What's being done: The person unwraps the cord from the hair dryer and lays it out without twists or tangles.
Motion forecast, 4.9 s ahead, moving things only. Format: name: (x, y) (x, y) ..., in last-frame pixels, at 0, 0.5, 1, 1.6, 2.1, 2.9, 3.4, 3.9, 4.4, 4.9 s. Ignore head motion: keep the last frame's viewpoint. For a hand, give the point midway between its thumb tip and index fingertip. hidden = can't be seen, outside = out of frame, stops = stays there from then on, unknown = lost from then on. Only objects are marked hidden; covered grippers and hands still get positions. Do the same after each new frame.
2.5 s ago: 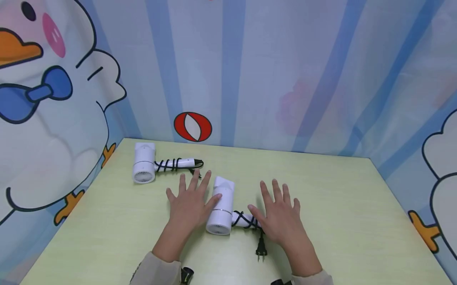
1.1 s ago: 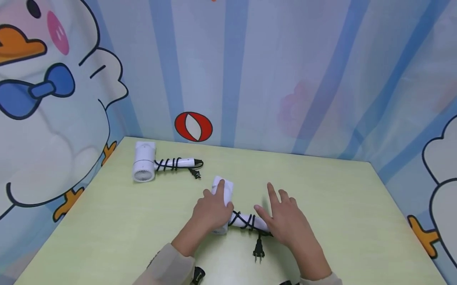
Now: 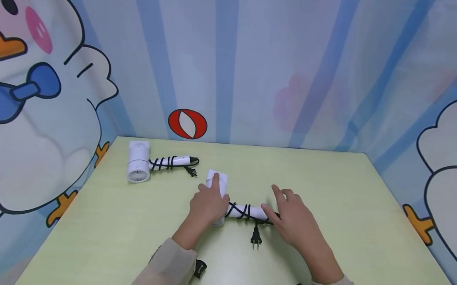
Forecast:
white hair dryer with black cord: (226, 206) (223, 204) (222, 205) (219, 203) (212, 198) (209, 200) (212, 201) (208, 196) (203, 190) (204, 189)
left hand: (222, 180) (219, 179) (218, 180) (216, 178) (206, 173) (206, 173) (210, 174) (206, 170) (200, 165) (201, 164)
right hand: (264, 191) (259, 218) (247, 225) (255, 224) (268, 216) (270, 191) (267, 184) (265, 187) (262, 199) (260, 211)

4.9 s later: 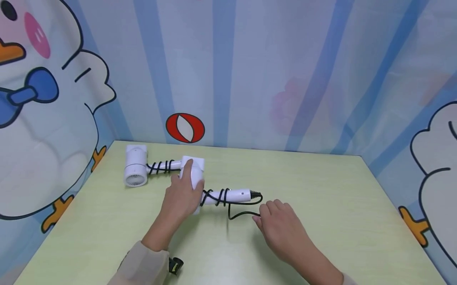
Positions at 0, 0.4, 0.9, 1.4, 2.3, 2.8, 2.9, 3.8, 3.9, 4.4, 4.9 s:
right hand: (258, 214) (258, 218) (262, 216) (267, 207) (270, 192) (271, 183) (272, 181) (270, 180) (269, 182) (268, 189) (266, 198)

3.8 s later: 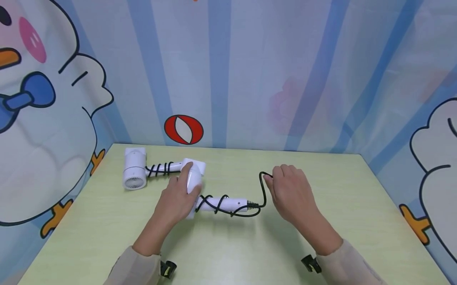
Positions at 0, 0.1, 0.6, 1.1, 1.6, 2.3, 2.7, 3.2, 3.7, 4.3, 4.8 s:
right hand: (269, 180) (268, 182) (267, 189) (265, 198) (263, 206) (265, 212) (266, 209) (268, 203) (271, 195) (271, 190) (269, 184)

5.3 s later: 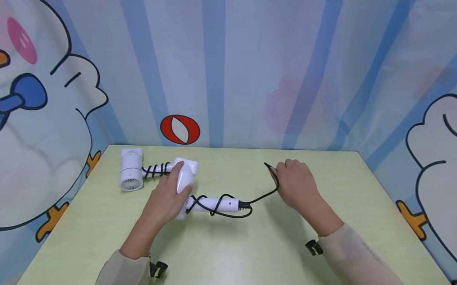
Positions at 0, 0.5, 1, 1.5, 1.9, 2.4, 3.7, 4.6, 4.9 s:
white hair dryer with black cord: (191, 199) (190, 200) (189, 199) (188, 196) (186, 193) (184, 191) (180, 192) (186, 197) (190, 199)
left hand: (189, 171) (188, 171) (188, 172) (186, 169) (183, 168) (180, 166) (177, 167) (182, 170) (187, 172)
right hand: (274, 174) (273, 172) (272, 176) (270, 188) (267, 200) (262, 209) (287, 201) (311, 188) (316, 184)

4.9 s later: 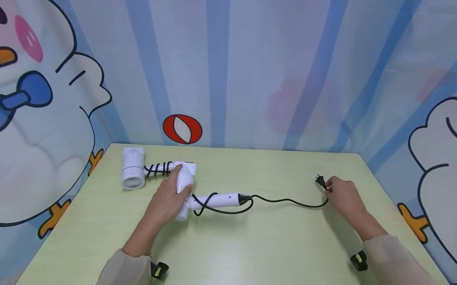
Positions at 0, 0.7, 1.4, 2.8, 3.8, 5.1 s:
right hand: (317, 186) (319, 184) (284, 175) (262, 192) (263, 192) (269, 182)

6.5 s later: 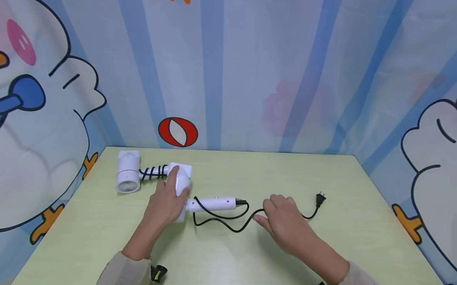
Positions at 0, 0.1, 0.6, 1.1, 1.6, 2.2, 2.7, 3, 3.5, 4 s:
right hand: (260, 213) (259, 215) (257, 221) (259, 214) (260, 204) (263, 196) (265, 187) (267, 182) (268, 176) (270, 177)

